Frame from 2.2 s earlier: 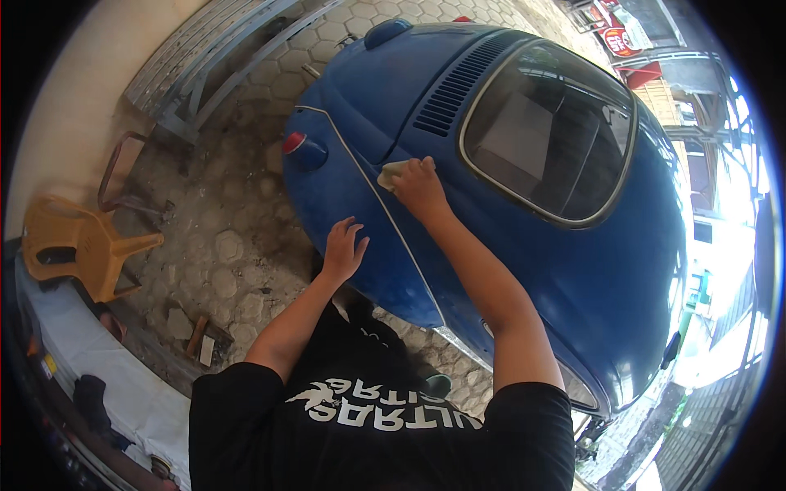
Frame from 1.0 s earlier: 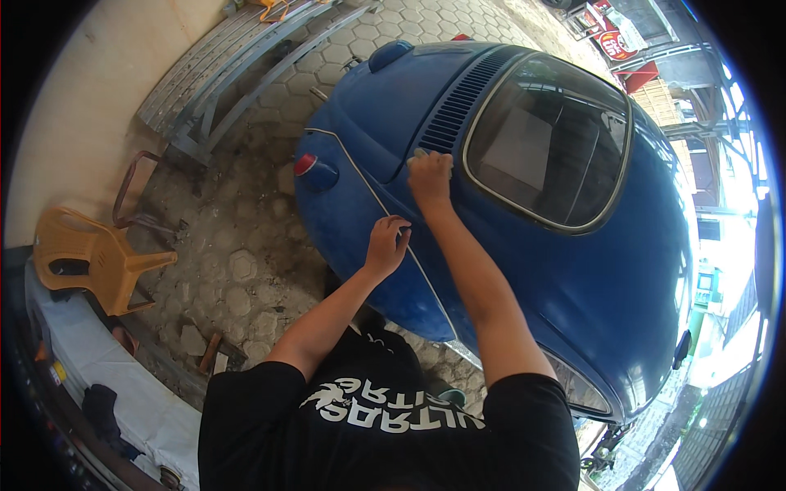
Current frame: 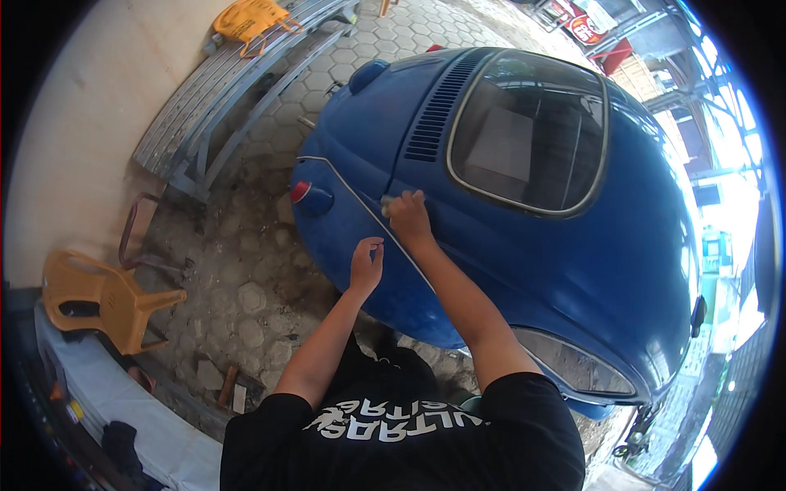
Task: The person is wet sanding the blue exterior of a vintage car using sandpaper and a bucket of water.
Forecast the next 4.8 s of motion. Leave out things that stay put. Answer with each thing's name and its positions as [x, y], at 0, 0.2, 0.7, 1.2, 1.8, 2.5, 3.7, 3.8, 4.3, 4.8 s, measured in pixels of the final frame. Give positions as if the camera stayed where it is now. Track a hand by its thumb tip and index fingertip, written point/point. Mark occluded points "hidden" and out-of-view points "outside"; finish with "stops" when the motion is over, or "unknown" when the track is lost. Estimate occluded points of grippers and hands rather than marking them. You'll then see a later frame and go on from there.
folded grey-green sandpaper: [391, 205] [452, 199] [447, 201] [427, 186] [501, 273] [516, 274] [586, 329] [605, 342] [610, 348] [603, 343]
left hand: [381, 245]/[380, 240] [390, 240]/[390, 235] [417, 219]/[412, 212] [387, 223]/[386, 218] [411, 230]/[410, 227] [445, 242]/[445, 236] [632, 317]/[638, 303] [630, 316]/[636, 299] [630, 310]/[633, 290] [606, 307]/[611, 283]
right hand: [396, 216]/[396, 210] [450, 220]/[456, 209] [445, 221]/[449, 215] [422, 200]/[425, 192] [499, 282]/[507, 282] [511, 279]/[518, 284] [580, 332]/[591, 338] [600, 340]/[606, 348] [603, 339]/[611, 344] [597, 335]/[607, 338]

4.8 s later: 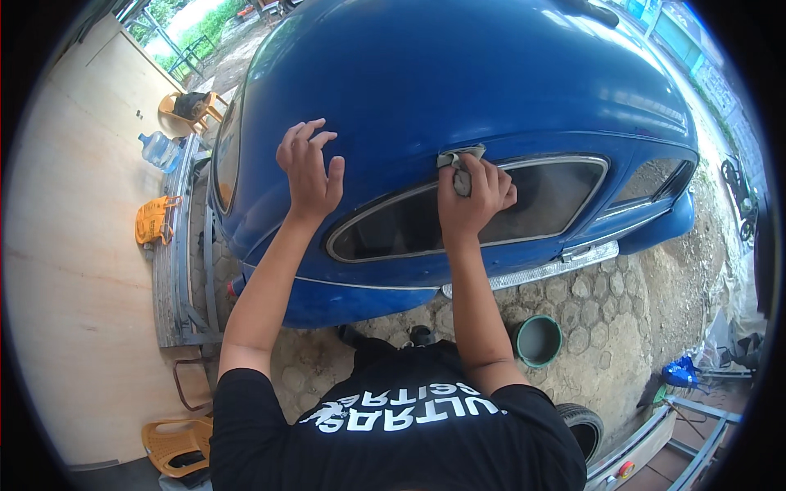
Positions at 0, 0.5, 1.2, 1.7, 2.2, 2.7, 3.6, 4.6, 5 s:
folded grey-green sandpaper: [461, 166] [435, 174] [414, 191] [372, 208] [358, 214] [338, 236] [351, 280] [386, 260] [410, 261]
left hand: [339, 154]/[331, 132] [318, 184]/[314, 155] [281, 226]/[282, 201] [280, 228]/[276, 214] [259, 255]/[258, 250] [266, 269]/[268, 266] [292, 287]/[294, 281] [277, 281]/[282, 275] [267, 284]/[273, 279]
right hand: [442, 168]/[452, 157] [428, 176]/[435, 168] [405, 187]/[415, 181] [355, 208]/[363, 202] [340, 221]/[341, 213] [339, 242]/[333, 234] [351, 285]/[348, 279] [384, 254]/[392, 255] [410, 264]/[415, 265]

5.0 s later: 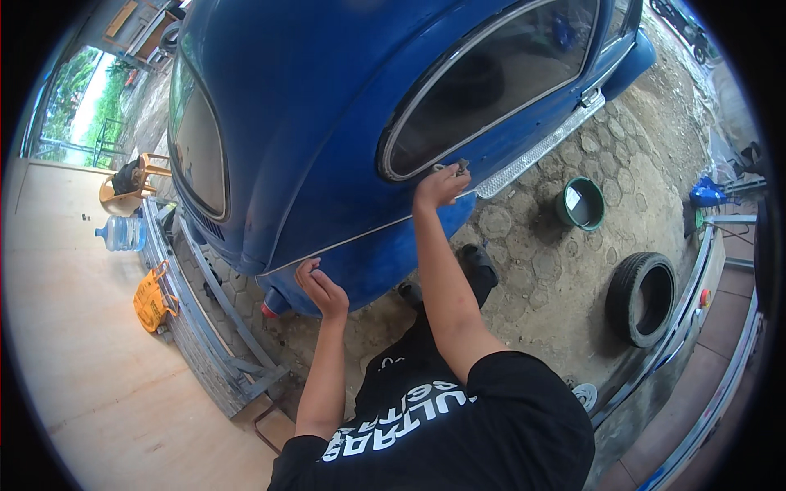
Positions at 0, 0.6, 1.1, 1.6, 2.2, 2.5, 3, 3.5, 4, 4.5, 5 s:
folded grey-green sandpaper: [451, 169] [421, 212] [453, 194] [413, 202] [377, 217] [373, 121] [354, 140] [363, 208] [344, 205] [336, 195] [333, 199]
left hand: [315, 268]/[317, 260] [328, 269]/[330, 260] [312, 287]/[317, 277] [336, 272]/[340, 259] [336, 268]/[344, 257] [335, 265]/[344, 255] [328, 270]/[340, 256] [321, 278]/[332, 272] [326, 261]/[341, 257] [293, 273]/[309, 266] [298, 275]/[315, 268]
right hand: [454, 171]/[456, 172] [410, 215]/[420, 207] [444, 194]/[455, 189] [405, 210]/[411, 196] [383, 230]/[372, 221] [371, 146]/[367, 132] [359, 160]/[345, 150] [378, 223]/[363, 221] [361, 213]/[341, 213] [350, 208]/[328, 208] [345, 209]/[327, 210]

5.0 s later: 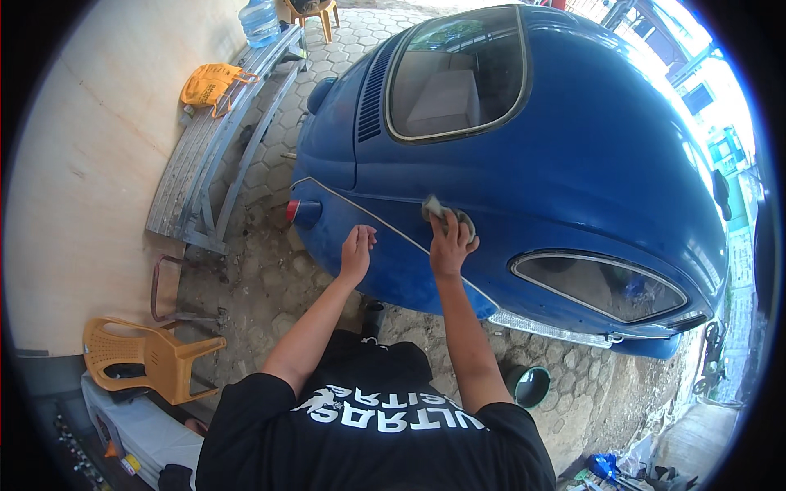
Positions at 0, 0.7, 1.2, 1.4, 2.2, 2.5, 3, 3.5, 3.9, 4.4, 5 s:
folded grey-green sandpaper: [443, 216] [411, 239] [405, 220] [407, 231] [387, 233] [399, 234] [388, 224] [381, 216] [395, 215] [393, 224] [377, 200]
right hand: [440, 229]/[433, 216] [416, 252]/[408, 241] [409, 238]/[403, 226] [414, 244]/[408, 234] [399, 254]/[396, 240] [431, 270]/[427, 261] [429, 274]/[425, 270] [423, 277]/[419, 274] [423, 271]/[421, 267] [408, 280]/[406, 276] [404, 284]/[399, 279]

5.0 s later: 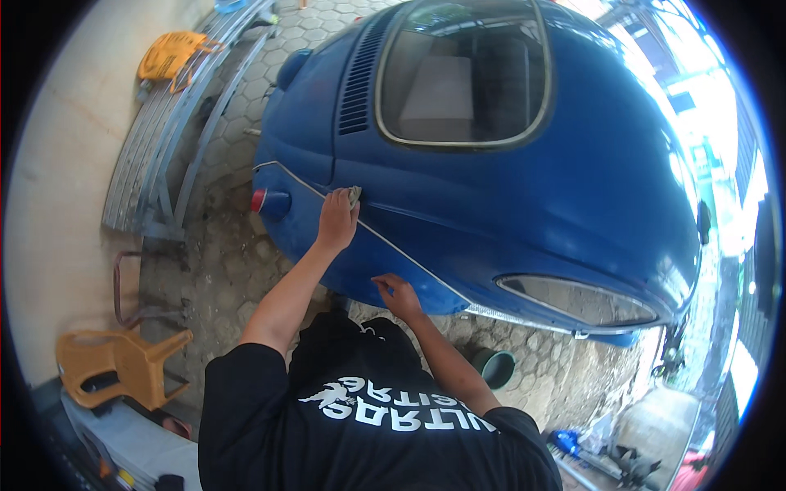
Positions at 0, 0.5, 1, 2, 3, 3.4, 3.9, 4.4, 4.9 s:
folded grey-green sandpaper: [351, 196] [505, 277] [438, 296] [477, 340] [569, 338] [650, 306] [647, 295] [647, 295] [623, 301]
left hand: [356, 204]/[350, 191] [496, 284]/[506, 265] [439, 279]/[439, 285] [470, 331]/[466, 318] [534, 342]/[532, 338] [523, 305]/[522, 302] [608, 297]/[607, 292] [653, 303]/[656, 300] [658, 286]/[666, 289]
right hand: [379, 285]/[374, 279] [405, 282]/[405, 273] [444, 303]/[462, 291] [480, 345]/[488, 334] [565, 340]/[577, 332] [643, 305]/[656, 311] [641, 292]/[656, 295] [643, 295]/[658, 296] [620, 297]/[637, 297]

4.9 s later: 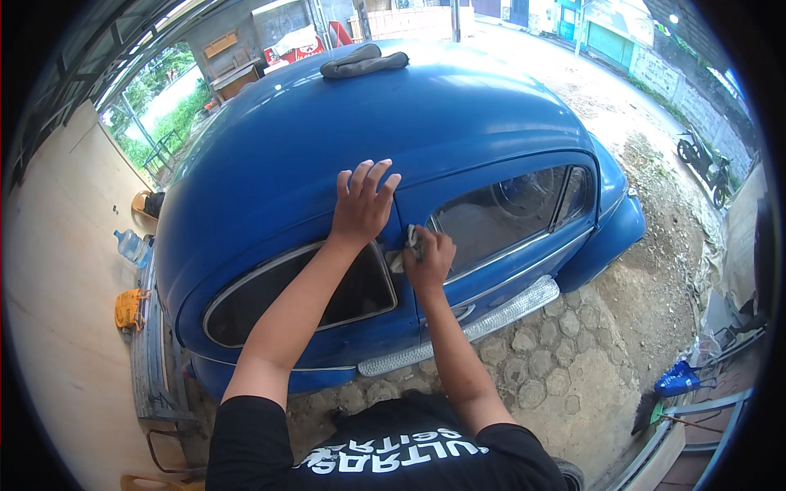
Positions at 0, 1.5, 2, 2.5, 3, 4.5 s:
folded grey-green sandpaper: [409, 248] [393, 242] [401, 275] [419, 312] [415, 229] [446, 305]
left hand: [387, 188]/[395, 176] [396, 192]/[386, 176] [395, 194]/[384, 178] [393, 197]/[384, 182] [383, 194]/[372, 179] [409, 358]/[403, 350]
right hand: [408, 248]/[420, 223] [389, 253]/[382, 242] [399, 286]/[394, 274] [410, 315]/[419, 306] [402, 243]/[420, 225] [440, 308]/[450, 301]

